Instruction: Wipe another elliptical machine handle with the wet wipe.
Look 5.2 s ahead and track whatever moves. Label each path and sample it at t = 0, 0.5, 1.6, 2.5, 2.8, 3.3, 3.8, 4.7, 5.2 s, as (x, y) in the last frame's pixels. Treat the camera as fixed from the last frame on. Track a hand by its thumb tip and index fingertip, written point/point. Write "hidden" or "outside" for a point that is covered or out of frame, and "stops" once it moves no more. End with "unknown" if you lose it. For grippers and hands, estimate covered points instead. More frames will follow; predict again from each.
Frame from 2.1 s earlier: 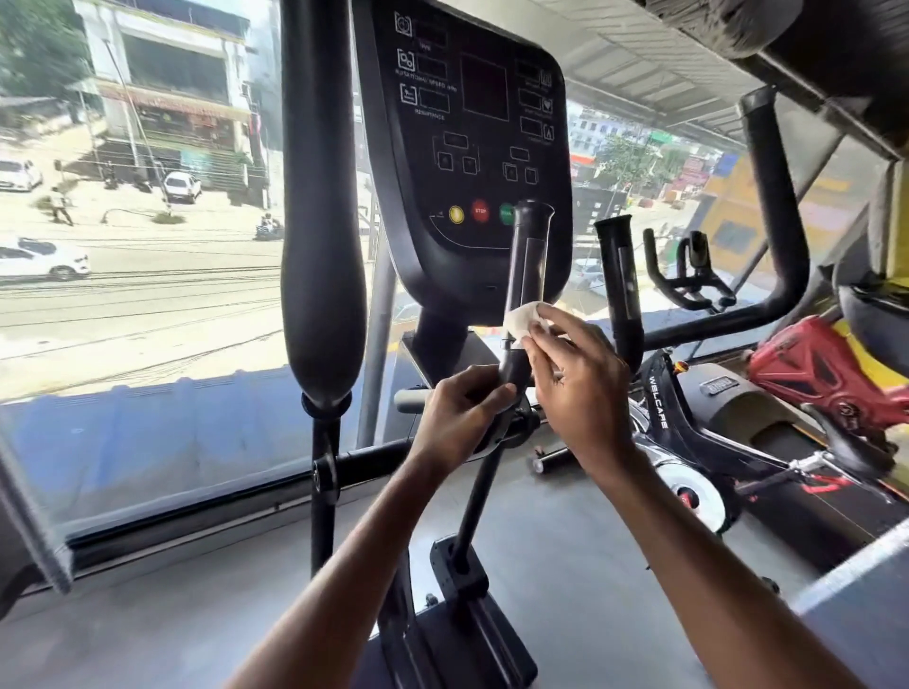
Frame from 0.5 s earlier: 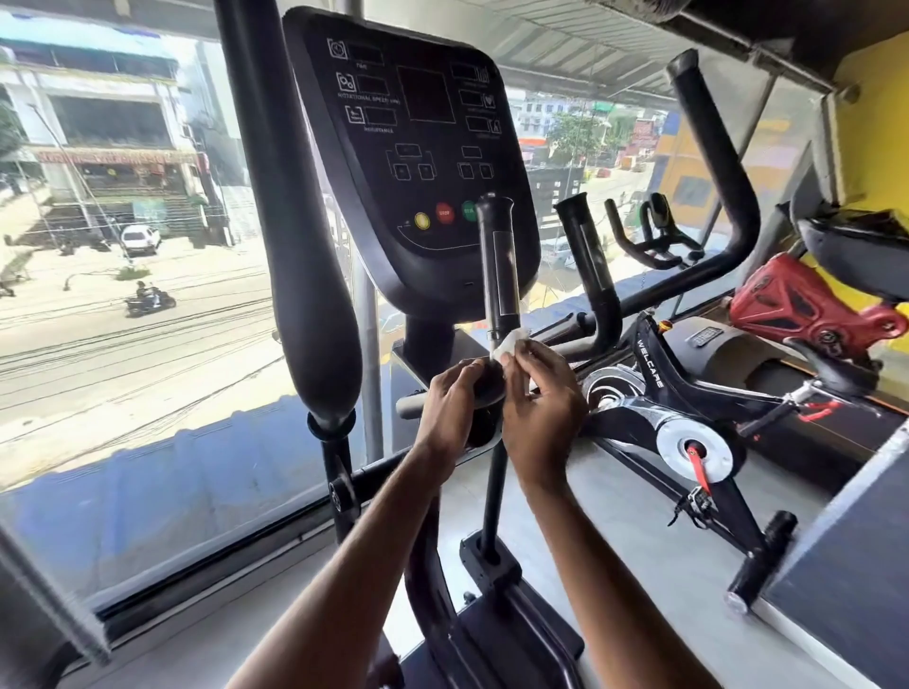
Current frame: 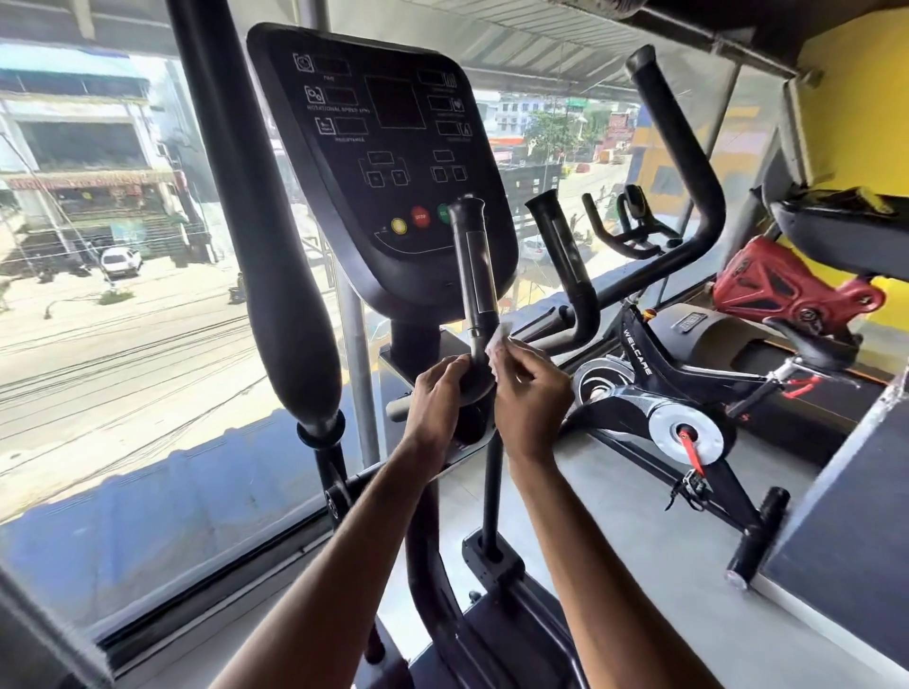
white wet wipe: (498, 338) (483, 380) (566, 448) (553, 431) (544, 422) (542, 436) (540, 437) (547, 408) (530, 371)
left hand: (466, 362)/(489, 370) (464, 383)/(471, 371) (559, 457)/(550, 422) (535, 430)/(535, 427) (519, 415)/(519, 412) (507, 391)/(508, 402) (531, 407)/(492, 383) (533, 390)/(527, 395) (499, 351)/(509, 353)
right hand: (500, 353)/(498, 347) (489, 382)/(485, 372) (583, 419)/(577, 422) (583, 436)/(584, 419) (587, 440)/(574, 418) (564, 425)/(581, 409) (552, 424)/(551, 390) (553, 391)/(555, 378) (531, 359)/(539, 352)

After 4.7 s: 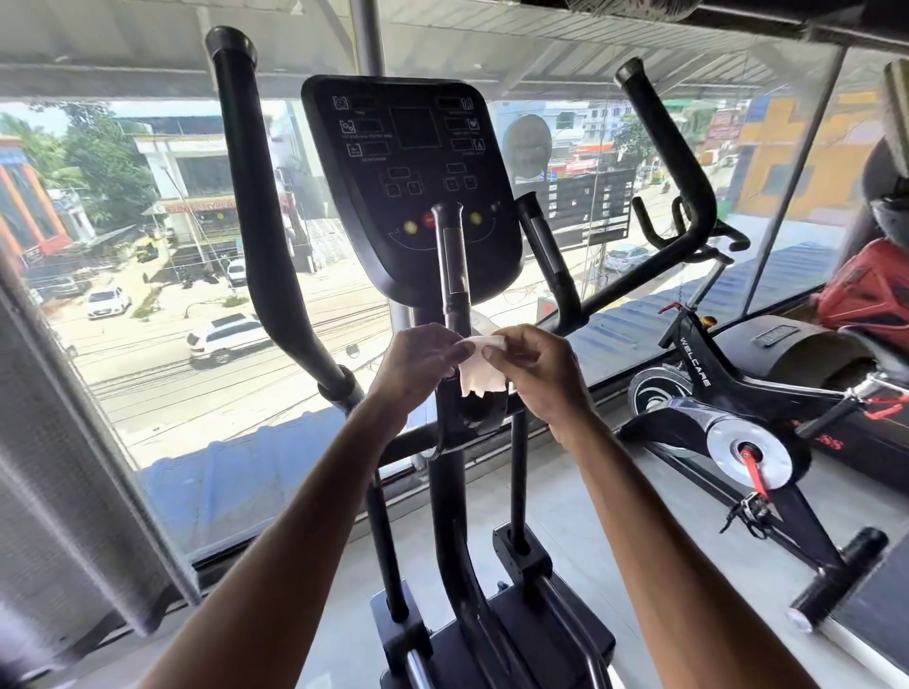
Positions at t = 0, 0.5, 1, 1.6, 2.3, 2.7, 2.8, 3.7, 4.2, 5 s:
white wet wipe: (481, 365) (475, 337) (469, 298) (456, 263) (469, 322) (463, 323) (466, 330) (445, 328) (429, 355) (432, 361)
left hand: (469, 349)/(464, 353) (450, 320)/(455, 321) (440, 294)/(447, 297) (439, 301)/(450, 296) (446, 284)/(451, 290) (442, 292)/(450, 292) (446, 295)/(454, 293) (428, 353)/(441, 352) (415, 381)/(433, 357) (419, 384)/(430, 358)
right hand: (486, 351)/(494, 342) (472, 326)/(485, 322) (474, 297)/(471, 297) (453, 267)/(464, 254) (470, 328)/(475, 318) (461, 340)/(470, 326) (469, 342)/(475, 331) (453, 333)/(448, 324) (438, 361)/(438, 363) (444, 349)/(439, 348)

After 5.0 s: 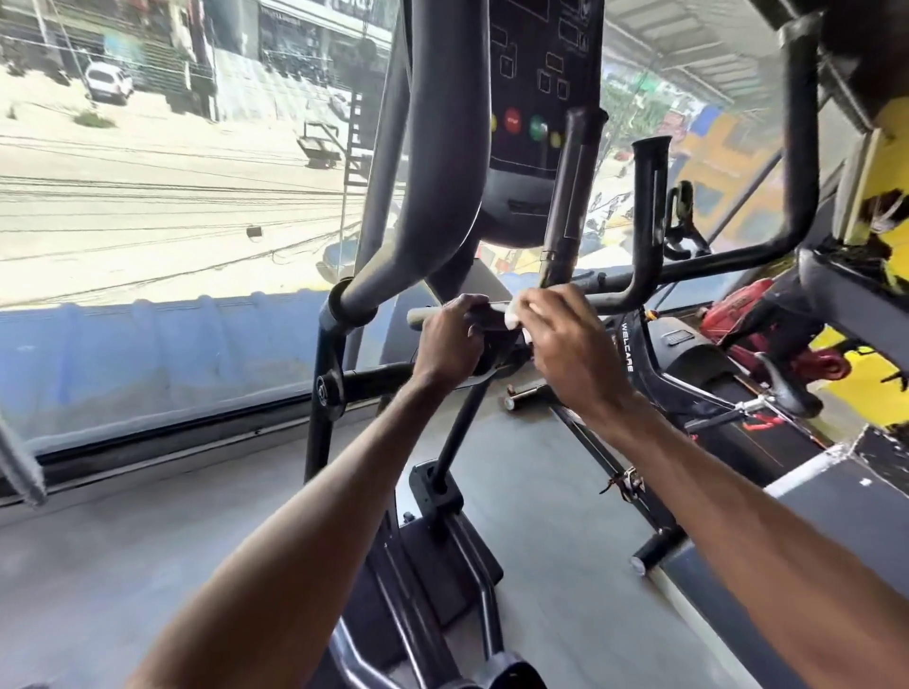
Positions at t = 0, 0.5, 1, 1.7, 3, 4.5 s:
white wet wipe: (511, 315) (532, 329) (497, 341) (507, 309) (495, 301) (467, 303)
left hand: (466, 334)/(481, 304) (474, 324)/(484, 302) (509, 296)/(513, 292) (570, 299)/(551, 283) (539, 320)/(525, 303) (489, 336)/(492, 321)
right hand: (540, 307)/(521, 301) (531, 329)/(529, 323) (512, 327)/(506, 319) (512, 320)/(509, 309) (499, 320)/(502, 306) (459, 305)/(471, 311)

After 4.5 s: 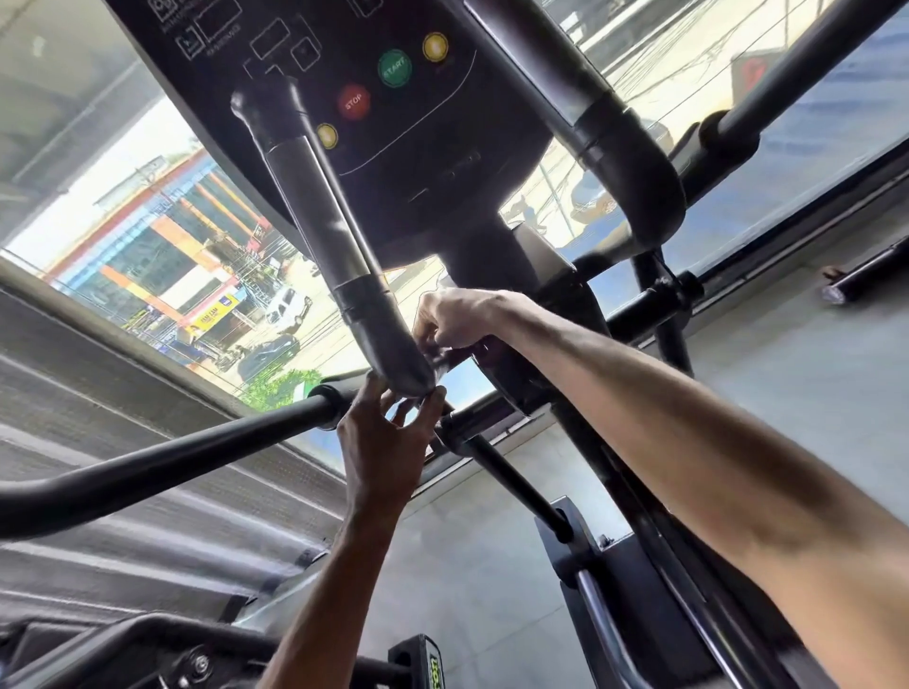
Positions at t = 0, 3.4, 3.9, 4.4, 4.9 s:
white wet wipe: (430, 348) hidden hidden (404, 383) (406, 382)

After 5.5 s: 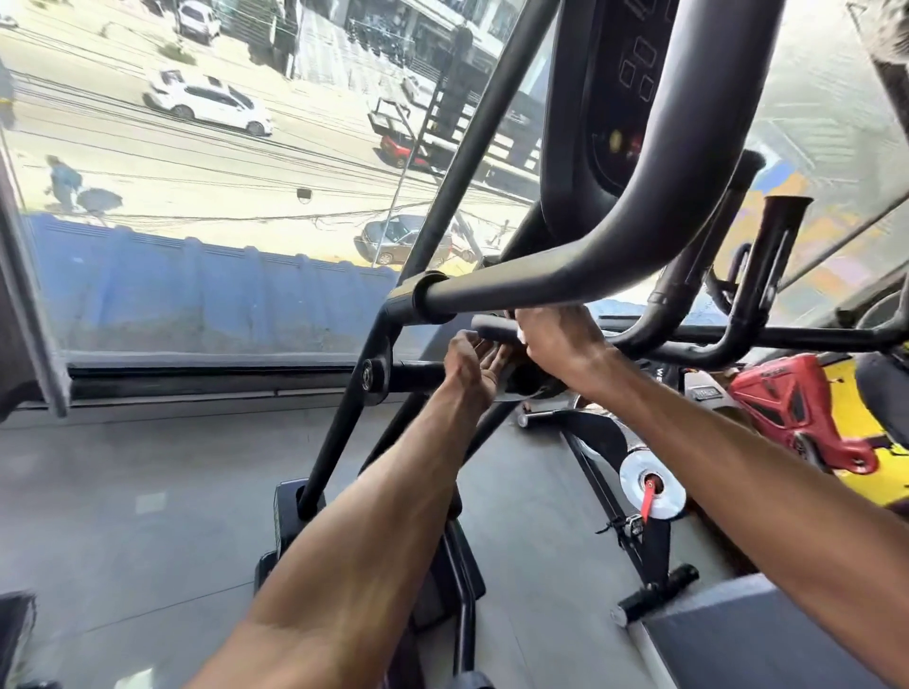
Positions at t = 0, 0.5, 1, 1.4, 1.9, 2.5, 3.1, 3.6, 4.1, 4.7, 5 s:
white wet wipe: (518, 334) (485, 327) (505, 324) (589, 327) (648, 369) (646, 455) (791, 478) (884, 576) (883, 559) (866, 531) (876, 542)
left hand: (478, 341)/(495, 336) (469, 335)/(488, 333) (477, 336)/(501, 330) (549, 331)/(553, 342) (621, 357)/(641, 352) (635, 444)/(630, 413) (821, 519)/(777, 468) outside/(833, 495) (827, 559)/(803, 430) (835, 532)/(804, 352) outside
right hand: (536, 312)/(528, 314) (494, 318)/(493, 315) (512, 366)/(514, 372) (610, 351)/(592, 343) (668, 389)/(650, 369) (685, 489)/(653, 439) (845, 480)/(757, 460) outside outside outside (891, 539)/(885, 412)

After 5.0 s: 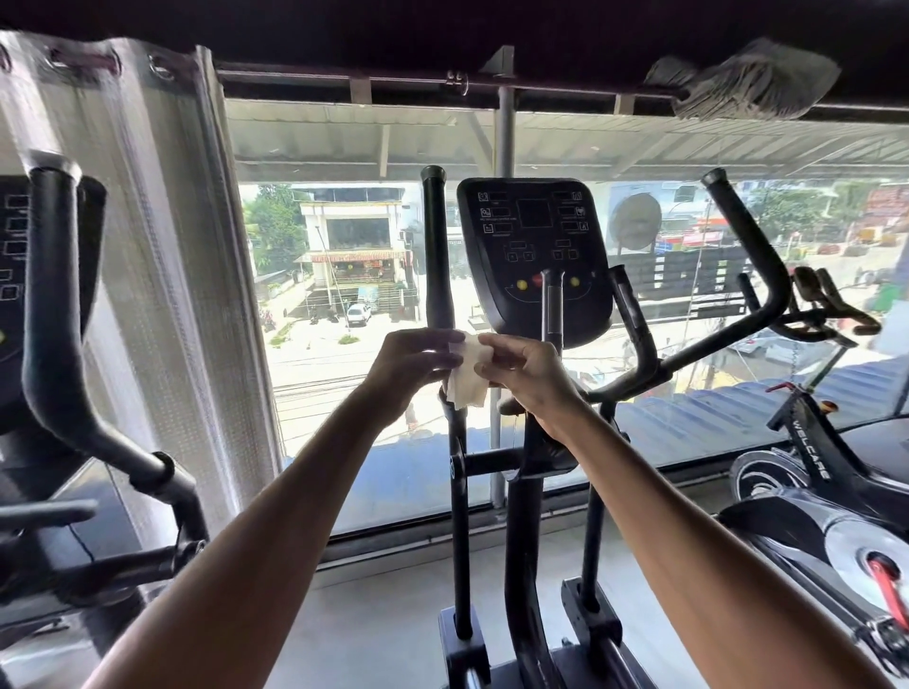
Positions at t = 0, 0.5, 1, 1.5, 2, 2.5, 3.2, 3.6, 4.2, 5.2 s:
white wet wipe: (469, 369) (456, 334) (467, 255) (456, 189) (425, 178) (428, 187) (416, 183) (435, 179) (418, 172) (433, 186)
left hand: (459, 363)/(462, 347) (444, 320)/(443, 318) (440, 256)/(447, 258) (440, 204)/(425, 209) (427, 213)/(438, 219) (428, 214)/(439, 218) (429, 210)/(442, 218) (429, 212)/(443, 219) (426, 214)/(439, 226) (428, 236)/(442, 247)
right hand: (479, 369)/(481, 341) (468, 319)/(486, 315) (467, 255)/(474, 248) (448, 181)/(450, 187) (430, 183)/(422, 188) (437, 188)/(428, 182) (423, 191)/(423, 188) (443, 184)/(436, 181) (424, 166)/(420, 167) (441, 195)/(431, 199)

